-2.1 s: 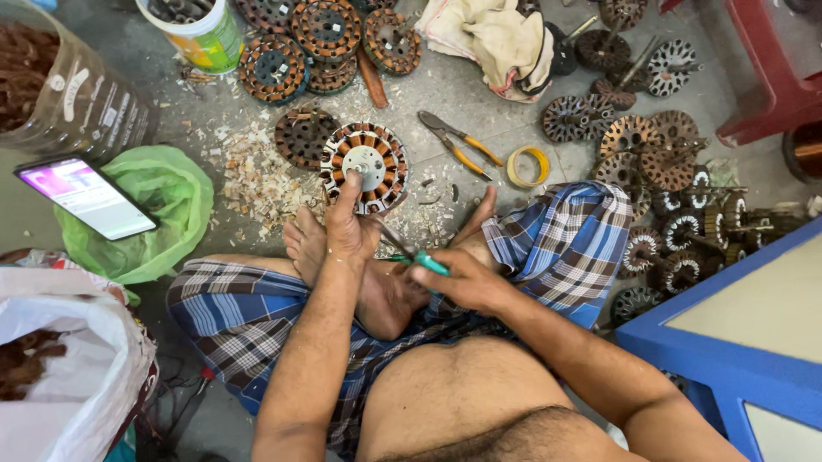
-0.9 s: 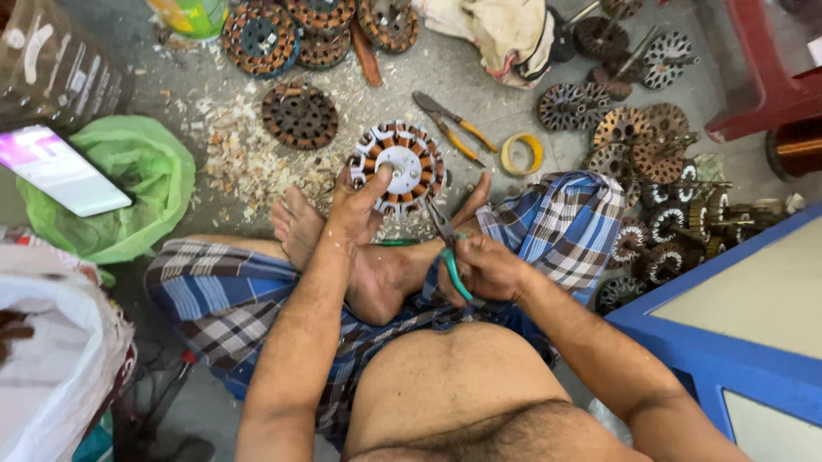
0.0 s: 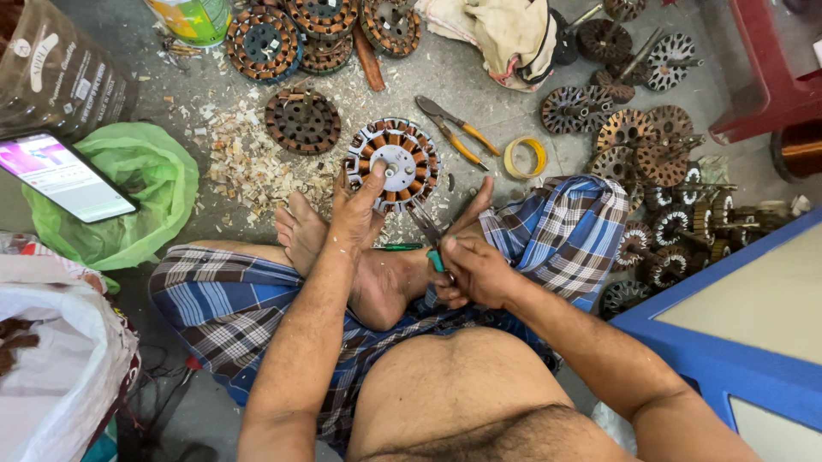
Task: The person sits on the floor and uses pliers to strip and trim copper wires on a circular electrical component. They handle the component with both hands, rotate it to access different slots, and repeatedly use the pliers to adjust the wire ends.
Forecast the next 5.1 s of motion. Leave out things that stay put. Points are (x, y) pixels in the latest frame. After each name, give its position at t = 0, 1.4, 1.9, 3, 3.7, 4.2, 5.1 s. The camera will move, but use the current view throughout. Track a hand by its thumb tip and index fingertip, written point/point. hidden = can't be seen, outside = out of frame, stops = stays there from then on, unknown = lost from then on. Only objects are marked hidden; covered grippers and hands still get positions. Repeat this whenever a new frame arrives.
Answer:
green-handled pliers: (433, 241) (409, 240) (454, 223) (448, 257) (435, 248) (435, 242) (448, 218)
left hand: (380, 170)/(376, 150) (359, 164)/(372, 148) (368, 163)/(366, 148) (388, 171)/(388, 152) (387, 172)/(383, 150) (367, 174)/(382, 141) (374, 169)/(352, 157)
right hand: (449, 238)/(448, 268) (411, 248)/(407, 271) (452, 243)/(454, 237) (462, 269)/(439, 279) (450, 249)/(439, 278) (436, 251)/(434, 271) (446, 236)/(452, 229)

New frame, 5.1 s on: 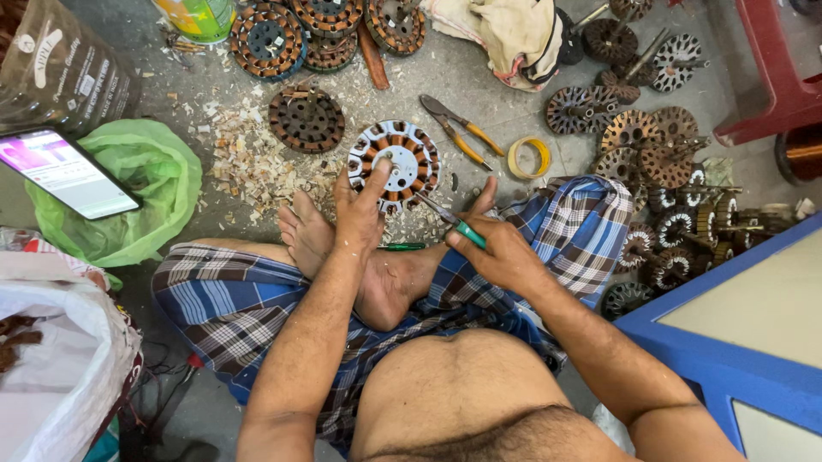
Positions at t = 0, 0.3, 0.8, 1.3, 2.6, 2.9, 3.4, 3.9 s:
green-handled pliers: (453, 221) (454, 239) (441, 254) (435, 246) (448, 224) (444, 240) (438, 252) (432, 249)
left hand: (381, 171)/(358, 158) (392, 175)/(387, 157) (385, 172)/(380, 155) (387, 170)/(378, 154) (378, 166)/(370, 151) (386, 172)/(382, 157) (378, 167)/(376, 152) (379, 167)/(375, 153)
right hand: (451, 239)/(457, 232) (457, 243)/(466, 272) (460, 260)/(433, 275) (438, 254)/(439, 279) (446, 237)/(446, 250) (458, 241)/(461, 277) (457, 264)/(433, 271) (453, 232)/(436, 272)

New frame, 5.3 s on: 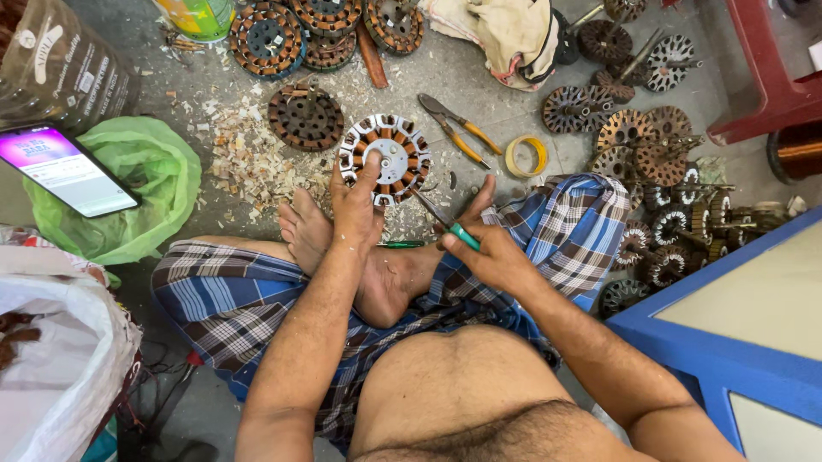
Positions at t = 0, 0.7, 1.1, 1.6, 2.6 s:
white stator with copper windings: (384, 159) (402, 172) (390, 159) (393, 161) (384, 160)
green-handled pliers: (448, 225) (446, 247) (433, 248) (424, 241) (455, 229)
left hand: (373, 160)/(362, 143) (391, 169)/(384, 148) (376, 158)/(371, 142) (377, 158)/(371, 143) (371, 158)/(365, 139)
right hand: (446, 241)/(446, 245) (465, 242)/(466, 274) (450, 244)/(420, 259) (435, 237)/(426, 267) (449, 254)/(447, 249)

